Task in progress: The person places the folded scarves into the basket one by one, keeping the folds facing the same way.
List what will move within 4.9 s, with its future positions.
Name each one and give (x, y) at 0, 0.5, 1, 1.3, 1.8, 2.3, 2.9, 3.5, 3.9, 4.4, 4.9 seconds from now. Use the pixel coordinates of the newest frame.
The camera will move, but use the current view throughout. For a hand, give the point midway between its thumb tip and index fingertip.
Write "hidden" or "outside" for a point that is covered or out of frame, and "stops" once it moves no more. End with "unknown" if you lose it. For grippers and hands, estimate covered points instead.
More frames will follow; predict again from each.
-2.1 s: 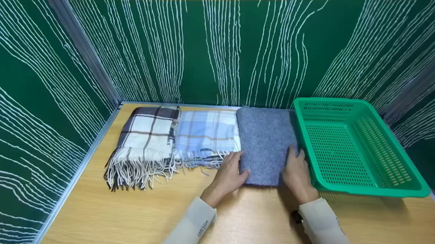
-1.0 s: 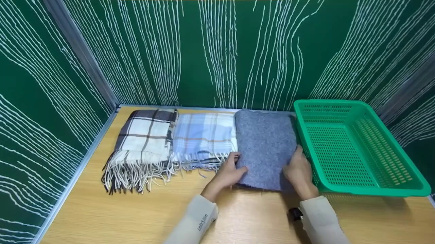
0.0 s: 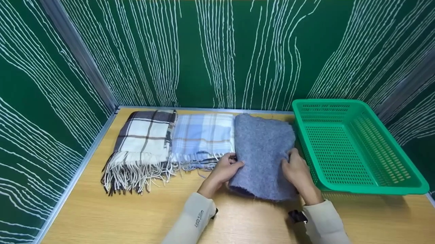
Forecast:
grey wool scarf: (264, 155) (264, 162) (264, 166) (264, 167) (266, 169) (268, 168) (271, 164) (277, 159) (281, 156) (290, 151) (301, 145)
left hand: (250, 157) (252, 162) (249, 168) (249, 167) (250, 164) (250, 160) (253, 155) (256, 149) (259, 145) (265, 139) (275, 136)
right hand: (294, 157) (294, 158) (294, 158) (295, 159) (298, 158) (304, 155) (310, 149) (317, 141) (322, 137) (334, 131) (349, 127)

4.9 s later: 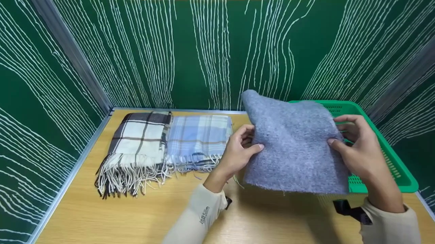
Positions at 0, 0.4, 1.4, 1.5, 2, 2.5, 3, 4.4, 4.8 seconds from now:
grey wool scarf: (296, 146) (307, 144) (329, 144) (331, 144) (343, 145) (352, 143) (337, 147) stops
left hand: (270, 136) (281, 137) (303, 138) (306, 138) (315, 138) (325, 144) (326, 156) (259, 146) (242, 143)
right hand: (341, 127) (353, 127) (379, 127) (382, 127) (396, 128) (406, 128) (375, 145) (325, 143) (311, 146)

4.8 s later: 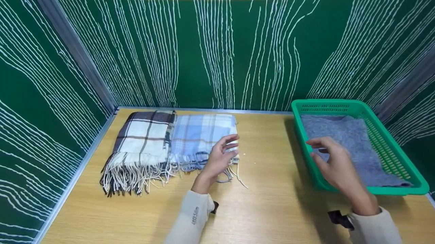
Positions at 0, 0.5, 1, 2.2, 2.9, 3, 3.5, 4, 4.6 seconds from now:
light blue plaid scarf: (204, 140) (204, 140) (204, 140) (204, 140) (206, 139) (206, 139) (209, 140) (210, 140) (212, 143)
left hand: (246, 142) (222, 139) (204, 140) (196, 144) (199, 147) (199, 147) (197, 147) (195, 152) (195, 156)
right hand: (317, 146) (296, 152) (278, 157) (261, 150) (259, 148) stops

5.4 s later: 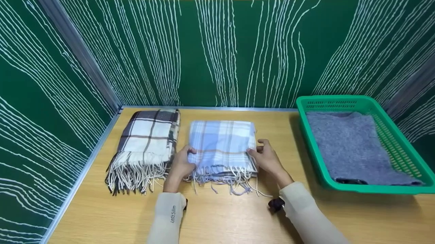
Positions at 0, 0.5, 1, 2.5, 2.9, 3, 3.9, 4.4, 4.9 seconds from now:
light blue plaid scarf: (222, 150) (223, 151) (225, 152) (227, 158) (230, 157) (232, 156) (241, 149) (248, 147) (259, 143)
left hand: (202, 159) (201, 160) (201, 150) (205, 151) (207, 150) (208, 150) (216, 142) (220, 140) (228, 136)
right hand: (262, 144) (263, 148) (263, 152) (264, 154) (268, 152) (269, 151) (281, 143) (289, 139) (301, 134)

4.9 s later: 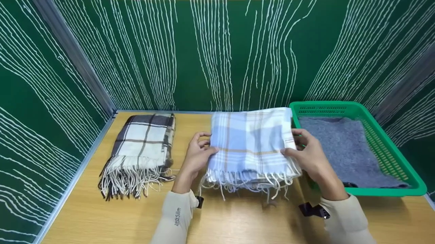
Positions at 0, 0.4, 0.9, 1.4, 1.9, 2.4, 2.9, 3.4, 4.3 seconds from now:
light blue plaid scarf: (253, 147) (262, 145) (273, 145) (286, 145) (298, 145) (312, 141) (331, 139) (347, 137) (342, 150)
left hand: (223, 140) (231, 139) (241, 138) (252, 138) (263, 138) (275, 135) (290, 134) (302, 135) (328, 156)
right hand: (294, 138) (305, 137) (317, 136) (329, 137) (341, 136) (359, 131) (381, 130) (404, 129) (363, 148)

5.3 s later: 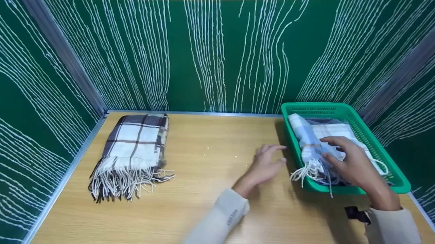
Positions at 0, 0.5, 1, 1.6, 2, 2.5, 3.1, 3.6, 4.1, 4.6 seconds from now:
left hand: (294, 151) (246, 143) (210, 142) (184, 141) (168, 140) (148, 140) (130, 148) (129, 151) (129, 160) (129, 160)
right hand: (330, 145) (301, 145) (275, 155) (264, 160) (257, 162) (247, 162) (238, 164) (234, 165) stops

